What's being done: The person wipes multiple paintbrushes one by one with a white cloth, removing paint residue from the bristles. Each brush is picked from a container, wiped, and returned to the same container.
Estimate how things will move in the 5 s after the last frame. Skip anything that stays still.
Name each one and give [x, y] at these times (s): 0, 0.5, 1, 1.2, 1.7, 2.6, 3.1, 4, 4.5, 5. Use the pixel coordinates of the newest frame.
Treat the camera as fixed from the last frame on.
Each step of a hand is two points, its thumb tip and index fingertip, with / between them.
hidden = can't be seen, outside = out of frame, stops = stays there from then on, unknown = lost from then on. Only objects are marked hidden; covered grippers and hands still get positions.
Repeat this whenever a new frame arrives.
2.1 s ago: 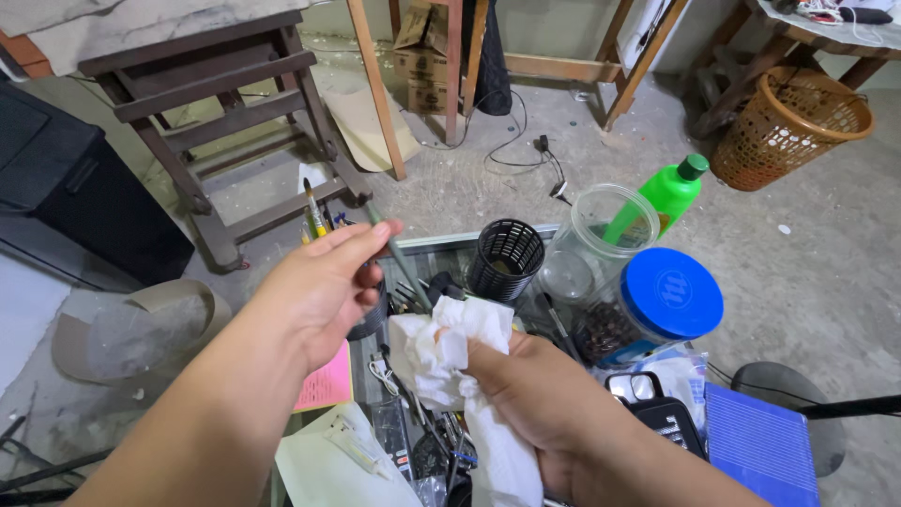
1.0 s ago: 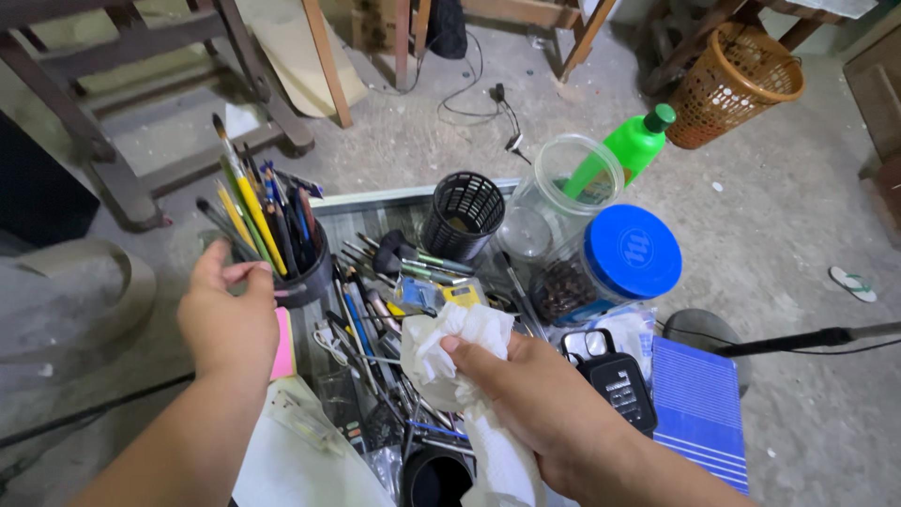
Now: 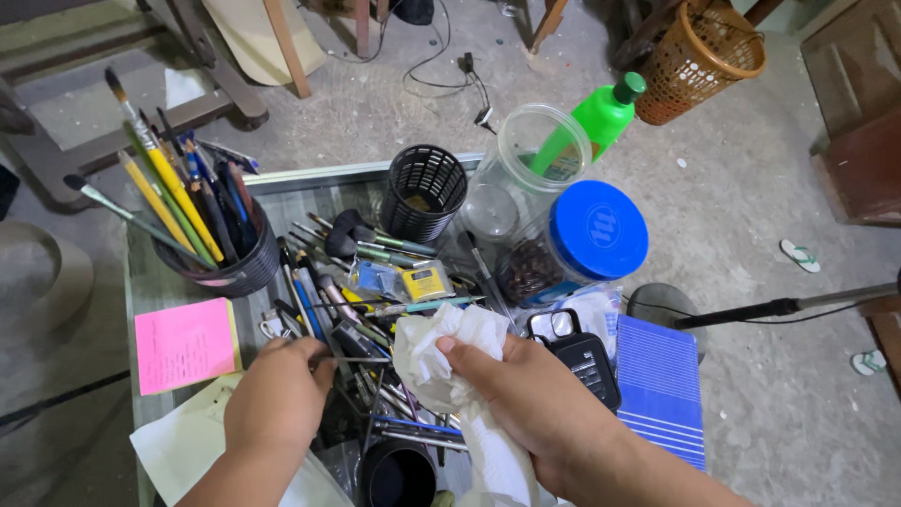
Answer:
white cloth: [458, 377] [467, 339] [416, 261] [437, 260] [466, 227] [490, 177] [463, 246] [444, 272] [440, 275] [423, 304]
thin light-gray paintbrush: [352, 359] [310, 349] [378, 160] [415, 157] [477, 140] [489, 137] [444, 116] [396, 79] [370, 70] [323, 87]
left hand: [328, 362]/[324, 354] [263, 372]/[272, 373] [390, 269]/[398, 283] [410, 264]/[413, 283] [452, 266]/[450, 287] [502, 266]/[514, 281] [348, 136]/[346, 178] [401, 18]/[391, 53] [380, 18]/[355, 56] [328, 31]/[300, 62]
right hand: [439, 342]/[423, 363] [478, 297]/[447, 317] [416, 231]/[386, 242] [441, 217]/[410, 231] [473, 198]/[433, 200] [511, 118]/[472, 132] [460, 176]/[421, 185] [431, 209]/[394, 224] [423, 212]/[378, 214] [405, 249]/[366, 287]

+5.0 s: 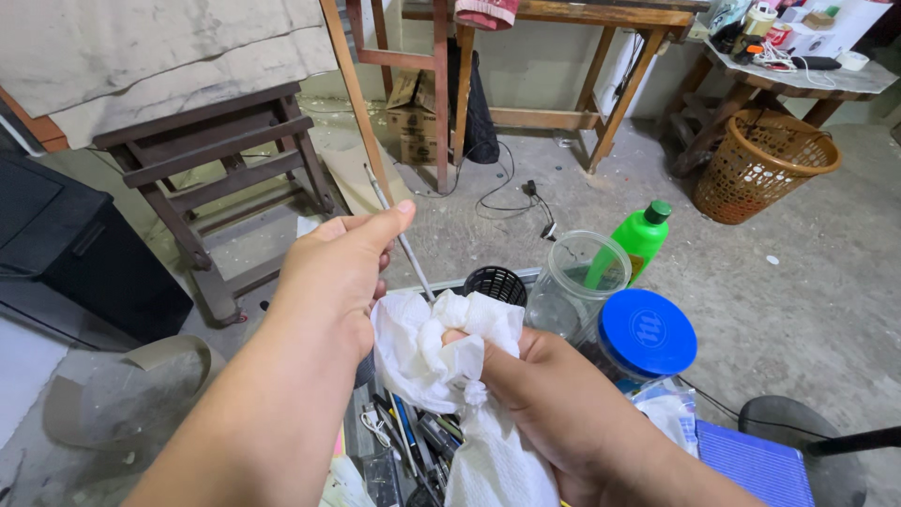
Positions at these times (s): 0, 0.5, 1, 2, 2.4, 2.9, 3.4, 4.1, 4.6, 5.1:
white cloth: [465, 380] [462, 389] [493, 393] [459, 435] [440, 429] [457, 424] [472, 427] [477, 439] [475, 414] [481, 354]
thin light-gray paintbrush: [404, 242] [397, 252] [345, 265] [255, 307] [270, 320] [289, 312] [305, 306] [305, 306] hidden hidden
white-handled dark-tipped paintbrush: hidden hidden hidden hidden hidden hidden hidden [408, 466] [438, 336] [478, 286]
left hand: [408, 210]/[391, 227] [383, 215]/[395, 226] [306, 208]/[328, 213] [239, 296]/[235, 298] [264, 313]/[255, 316] [294, 310]/[285, 313] [352, 366]/[345, 389] [411, 457]/[397, 471] [461, 430]/[460, 431] [480, 385]/[473, 396]
right hand: [451, 341]/[427, 369] [467, 368]/[434, 368] [502, 370]/[479, 388] [451, 409]/[442, 423] [429, 402]/[422, 412] [445, 395]/[440, 411] [457, 393]/[450, 414] [462, 407]/[458, 427] [474, 376]/[456, 392] [479, 325]/[457, 340]

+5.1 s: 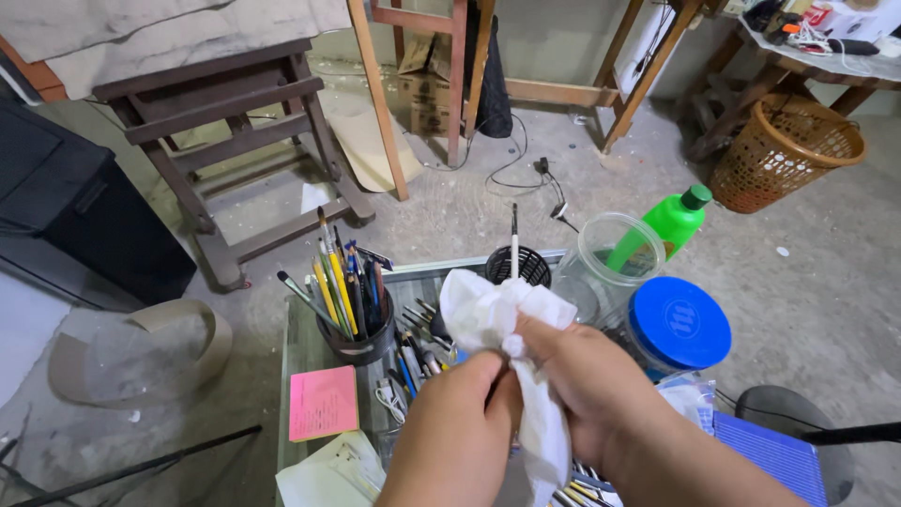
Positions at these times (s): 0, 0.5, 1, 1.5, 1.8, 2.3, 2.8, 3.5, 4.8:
white cloth: [514, 345] [547, 305] [580, 293] [535, 335] [546, 316] [583, 275] [541, 324] [533, 359] [463, 385]
white-handled dark-tipped paintbrush: [514, 275] [542, 301] [572, 319] [560, 256] [562, 259] [572, 318] [581, 250] [518, 236] [370, 295]
left hand: [514, 378]/[504, 388] [521, 341]/[530, 379] [557, 386]/[523, 404] [526, 372]/[515, 369] [537, 348]/[552, 354] [556, 361]/[538, 395] [539, 345]/[523, 351] [508, 240]/[512, 252] [339, 264]/[337, 289]
right hand: [513, 316]/[489, 329] [553, 274]/[523, 287] [597, 255]/[567, 259] [545, 295]/[512, 309] [558, 277]/[518, 297] [588, 232]/[567, 236] [557, 289]/[526, 290] [517, 316]/[491, 320] [456, 383]/[467, 374]

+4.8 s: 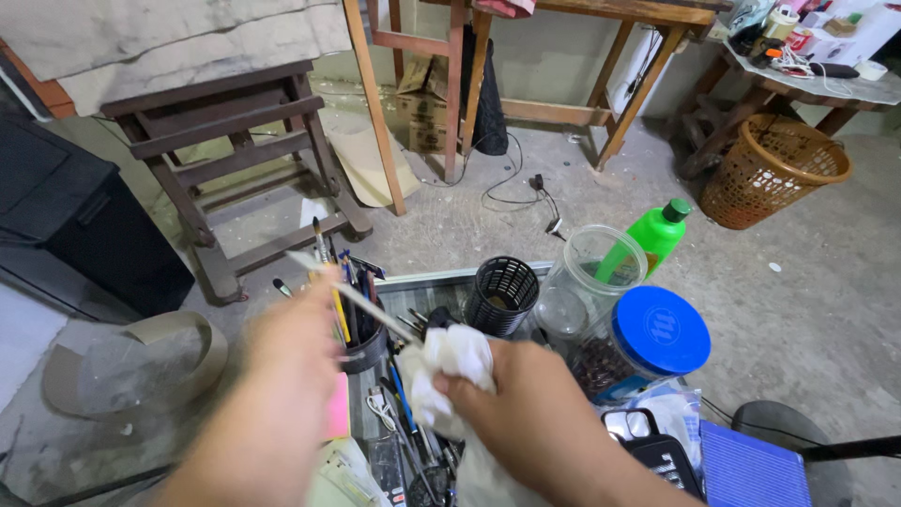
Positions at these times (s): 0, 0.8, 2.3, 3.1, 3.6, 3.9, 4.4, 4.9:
white cloth: [448, 387] [430, 396] [502, 462] [479, 386] [511, 346] [532, 329] [552, 296] [557, 293]
white-handled dark-tipped paintbrush: [359, 300] [312, 298] [341, 311] stops
dark-gray-handled paintbrush: hidden hidden [401, 475] [438, 299] [491, 272] [515, 277] [539, 294] [537, 283]
left hand: [333, 273]/[331, 298] [315, 312]/[308, 315] [416, 481]/[399, 505] [454, 373]/[453, 362] [496, 342]/[494, 354] [519, 340]/[499, 351] [544, 345]/[539, 363] [542, 330]/[525, 351]
right hand: [440, 385]/[452, 377] [424, 395]/[421, 385] [495, 456]/[498, 454] [483, 338]/[457, 373] [496, 297]/[476, 318] [510, 270]/[492, 289] [546, 239]/[525, 252] [539, 229]/[519, 245]

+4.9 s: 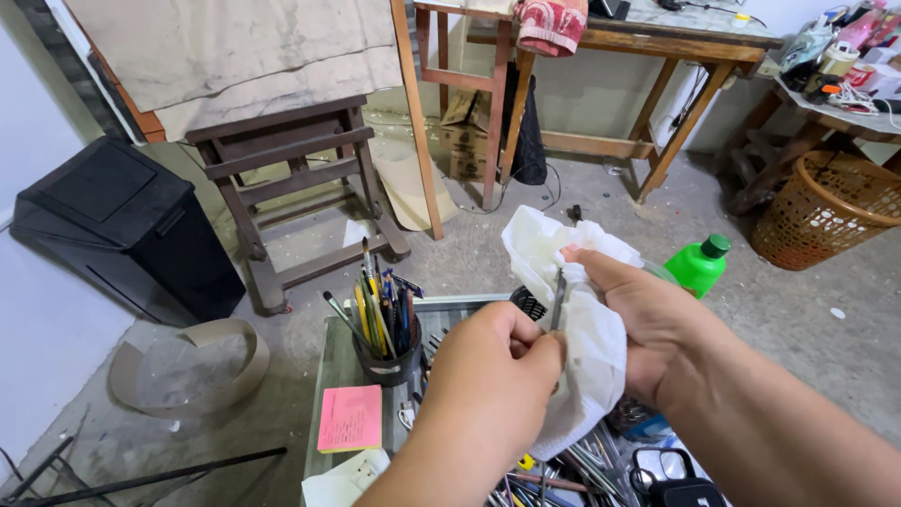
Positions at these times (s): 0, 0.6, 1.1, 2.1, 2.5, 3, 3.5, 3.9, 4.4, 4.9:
white cloth: [577, 310] [562, 349] [525, 356] [495, 342] [516, 357] [500, 363] [503, 370] [495, 377] [483, 411] [471, 417]
dark-gray-handled paintbrush: [558, 299] [539, 292] [483, 236] [473, 216] [480, 230] [456, 239] [469, 261] [453, 267] [320, 293] [345, 325]
left hand: [559, 341]/[542, 360] [517, 264]/[492, 264] [476, 195]/[498, 211] [472, 209]/[499, 229] [477, 213]/[504, 226] [440, 190]/[456, 201] [457, 240]/[478, 253] [453, 244]/[442, 262] [325, 288]/[323, 297] [336, 327]/[326, 326]
right hand: [561, 249]/[543, 263] [540, 295]/[525, 301] [512, 276]/[471, 287] [492, 267]/[459, 286] [504, 281]/[471, 296] [490, 296]/[459, 308] [492, 302]/[467, 319] [485, 320]/[457, 335] [480, 381]/[461, 400] [461, 385]/[445, 406]

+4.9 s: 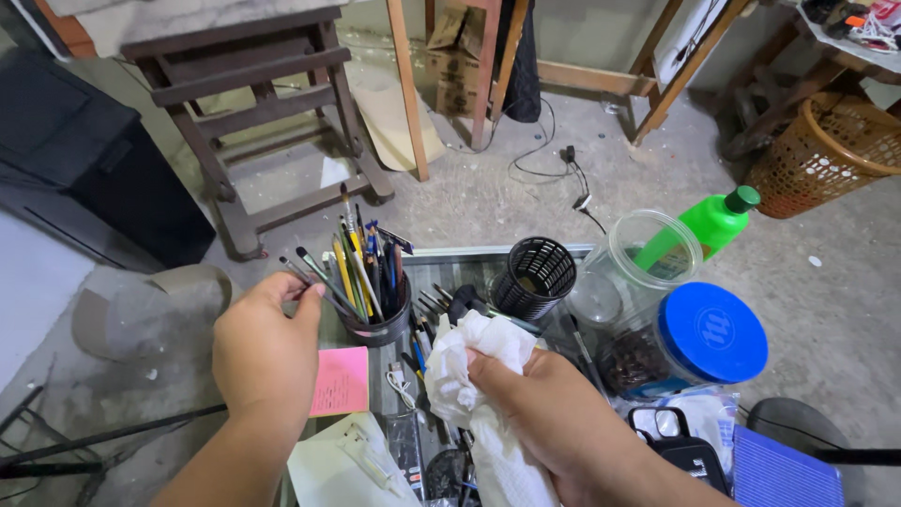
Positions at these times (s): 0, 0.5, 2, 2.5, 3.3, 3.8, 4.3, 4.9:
white cloth: [476, 392] [470, 371] [628, 470] [705, 494] [641, 430] [657, 388] [667, 365] [640, 353]
blue paintbrush with green bristles: hidden hidden [543, 493] outside [605, 348] [636, 316] [583, 247] [558, 249]
left hand: [317, 288]/[306, 286] [340, 303]/[328, 308] [517, 504]/[523, 494] outside/[530, 504] [605, 395]/[596, 397] [635, 347]/[630, 366] [631, 277]/[607, 288] [616, 300]/[598, 287]
right hand: [465, 358]/[446, 378] [455, 337]/[437, 355] [621, 430]/[595, 453] [697, 450]/[663, 467] [637, 384]/[635, 376] [645, 345]/[621, 332] [674, 312]/[634, 311] [711, 291]/[636, 287]

